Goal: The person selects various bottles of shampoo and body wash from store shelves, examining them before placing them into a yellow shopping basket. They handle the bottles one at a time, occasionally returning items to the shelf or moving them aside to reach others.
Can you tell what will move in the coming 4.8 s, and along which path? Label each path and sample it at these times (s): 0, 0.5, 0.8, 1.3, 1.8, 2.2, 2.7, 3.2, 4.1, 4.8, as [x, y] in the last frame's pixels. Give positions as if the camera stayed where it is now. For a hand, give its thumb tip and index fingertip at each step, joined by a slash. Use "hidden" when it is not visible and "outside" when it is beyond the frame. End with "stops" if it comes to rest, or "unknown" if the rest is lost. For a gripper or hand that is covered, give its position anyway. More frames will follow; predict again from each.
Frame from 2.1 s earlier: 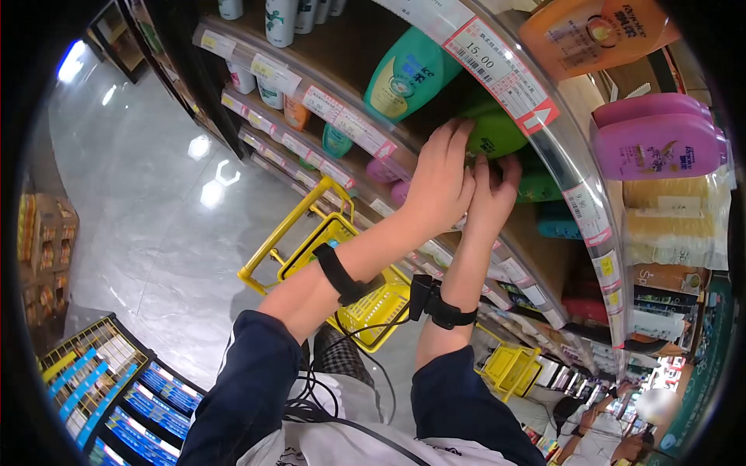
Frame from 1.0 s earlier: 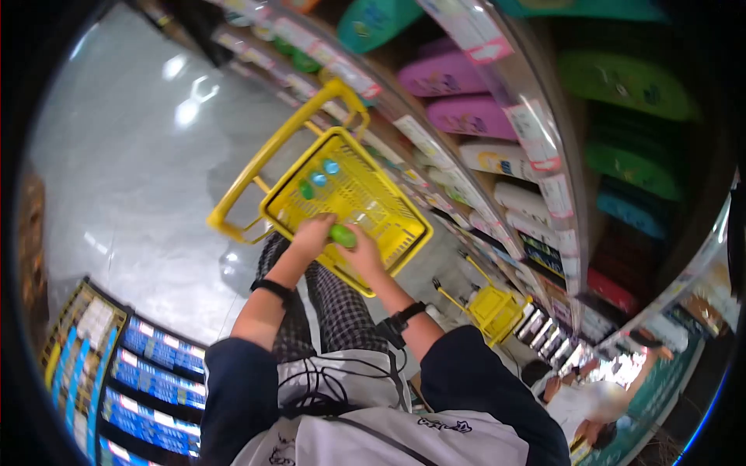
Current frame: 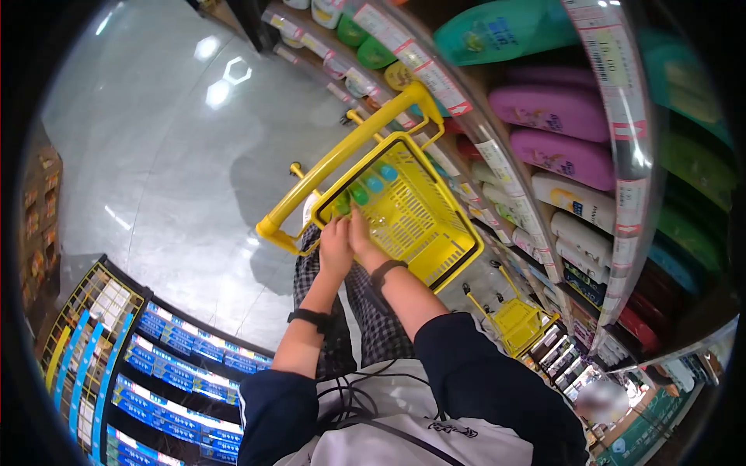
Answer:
left hand: [350, 233]/[347, 219] [419, 190]/[437, 153] unknown
right hand: [354, 204]/[344, 208] [391, 201]/[388, 195] unknown

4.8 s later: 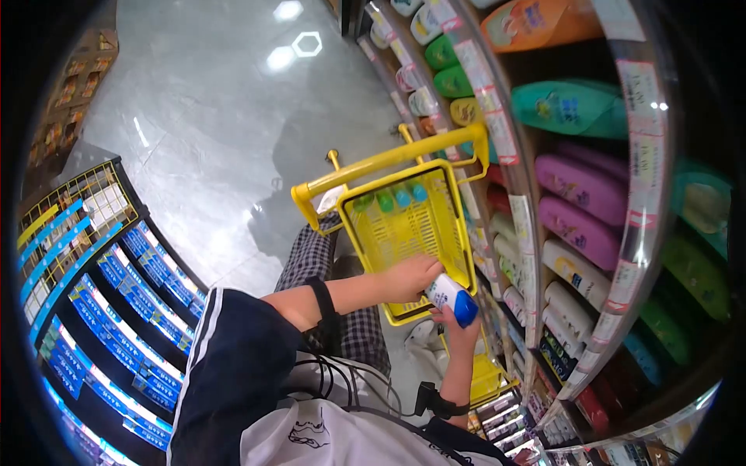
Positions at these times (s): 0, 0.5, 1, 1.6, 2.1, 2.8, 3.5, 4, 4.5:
white shampoo bottle with blue cap: [450, 298] [390, 247] [378, 232] [376, 223] [376, 223] [376, 223] [376, 223] [376, 223] [383, 219]
white shampoo bottle with blue cap: hidden hidden hidden hidden hidden hidden hidden [610, 425] [439, 292]
left hand: [423, 290]/[437, 276] [376, 266]/[386, 237] [363, 267]/[370, 242] [371, 278]/[373, 247] [238, 430]/[211, 390] unknown
right hand: [444, 307]/[456, 290] [384, 252]/[395, 240] [374, 234]/[385, 224] [379, 254]/[399, 240] [495, 378]/[498, 362] [640, 49]/[634, 25] unknown

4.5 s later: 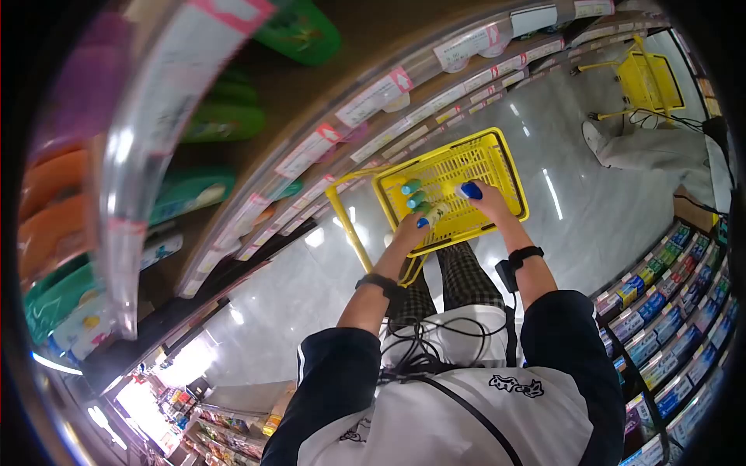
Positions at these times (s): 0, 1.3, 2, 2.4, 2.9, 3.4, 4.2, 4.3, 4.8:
white shampoo bottle with blue cap: [469, 191] [435, 207] stops
white Pantene bottle with cream cap: [383, 97] [383, 97] [383, 97] [383, 97] hidden hidden [428, 89] [430, 92] [441, 158]
left hand: [428, 226]/[425, 213] [433, 229]/[426, 221] [436, 233]/[434, 218] [412, 212]/[411, 202] [371, 185]/[357, 169] [366, 177]/[361, 165] [402, 169]/[398, 157] [406, 171]/[398, 154] [418, 180]/[387, 156]
right hand: [472, 199]/[471, 183] [435, 213]/[434, 196] [456, 200]/[457, 185] [444, 170]/[445, 154] [404, 121]/[408, 93] [379, 100]/[386, 80] [431, 70]/[456, 53] [434, 81]/[456, 63] [459, 163]/[487, 143]

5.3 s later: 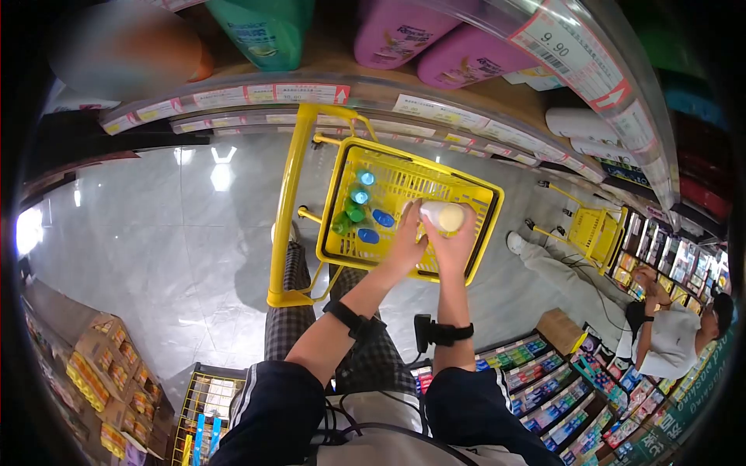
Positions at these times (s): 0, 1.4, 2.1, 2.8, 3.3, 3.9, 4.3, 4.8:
white Pantene bottle with cream cap: [442, 216] [390, 205] stops
pink shampoo bottle: [472, 58] [472, 58] [480, 56] [522, 188] [412, 188] [389, 181] stops
teal green Rejoice bottle: [262, 29] [262, 29] [262, 29] [262, 29] [262, 29] [262, 29] [262, 29] [248, 23]
left hand: [426, 237]/[420, 201] [370, 227]/[370, 215] [452, 117]/[426, 63] [482, 207]/[489, 152] [428, 205]/[423, 173] [407, 174]/[398, 165] [367, 187]/[365, 166] [255, 110]/[216, 65]
right hand: [426, 219]/[456, 205] [392, 197]/[421, 180] [497, 25]/[548, 22] [572, 222]/[580, 196] [437, 188]/[440, 185] [403, 185]/[405, 175] [393, 163]/[394, 157] [198, 10]/outside

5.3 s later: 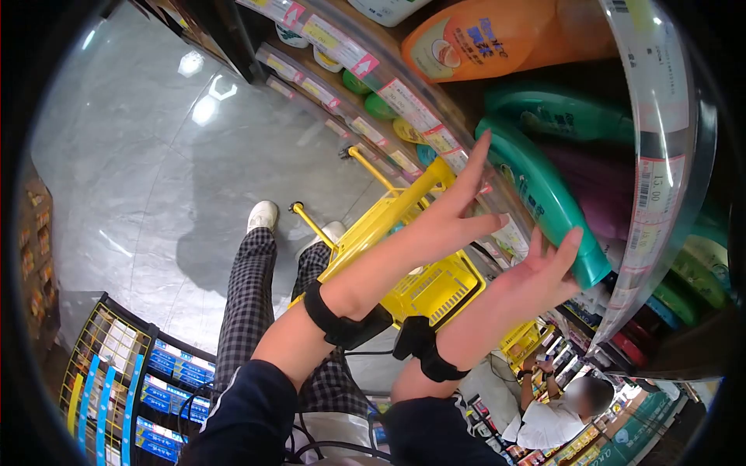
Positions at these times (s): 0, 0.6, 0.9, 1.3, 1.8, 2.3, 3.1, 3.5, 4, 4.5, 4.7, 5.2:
teal green Rejoice bottle: [542, 200] [495, 316] [458, 287] [442, 261] [433, 257] stops
orange Rejoice bottle: [504, 37] [504, 37] [504, 37] [504, 37] [504, 37] [504, 37] [513, 54] [532, 140] [466, 323] [435, 296] [430, 284] [426, 278]
left hand: [496, 223]/[487, 134] [470, 338]/[468, 286] [452, 320]/[459, 287] [421, 309]/[423, 290] [432, 299]/[435, 283] [428, 220]/[438, 173] [459, 157]/[472, 59] [483, 199]/[500, 109] [444, 345]/[476, 308] [430, 321]/[432, 290] [425, 314]/[429, 284] [433, 312]/[439, 293]
right hand: [578, 229]/[588, 236] [499, 323]/[526, 322] [455, 295]/[474, 300] [438, 263]/[456, 264] [425, 259]/[447, 253] [508, 213]/[536, 204] [515, 46]/[575, 77] [526, 143]/[571, 145] [460, 353]/[488, 345] [434, 300]/[447, 297] [424, 289]/[435, 283] [439, 289]/[438, 279]

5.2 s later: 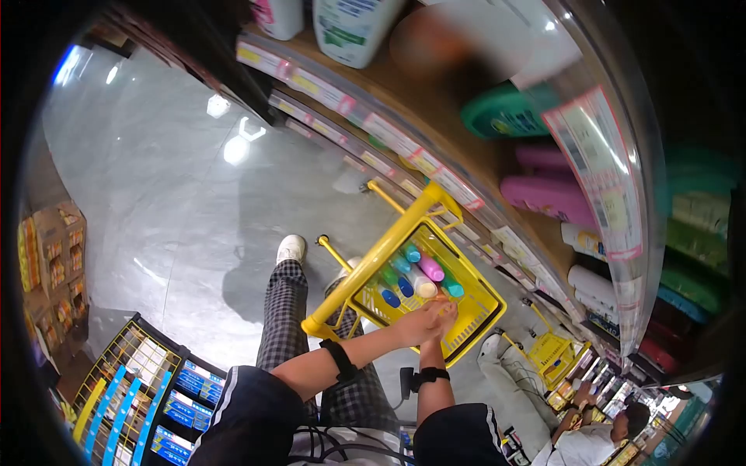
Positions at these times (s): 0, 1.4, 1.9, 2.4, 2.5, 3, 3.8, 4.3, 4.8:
large white shampoo bottle with blue cap: [353, 28] [445, 152] [502, 356] [431, 328] [428, 322] [417, 311] [378, 309] [336, 305] hidden
left hand: [442, 330]/[449, 311] [405, 139]/[392, 56] [474, 366]/[498, 323] [422, 347]/[428, 317] [413, 342]/[420, 311] [412, 331]/[415, 318] [334, 304]/[332, 280] [326, 309]/[322, 300] [287, 191]/[290, 182]
right hand: [456, 311]/[454, 300] [421, 182]/[490, 160] [507, 373]/[527, 362] [431, 338]/[444, 331] [427, 329]/[438, 321] [408, 315]/[419, 312] [323, 239]/[324, 222] [313, 243]/[316, 232] [302, 99]/[326, 82]

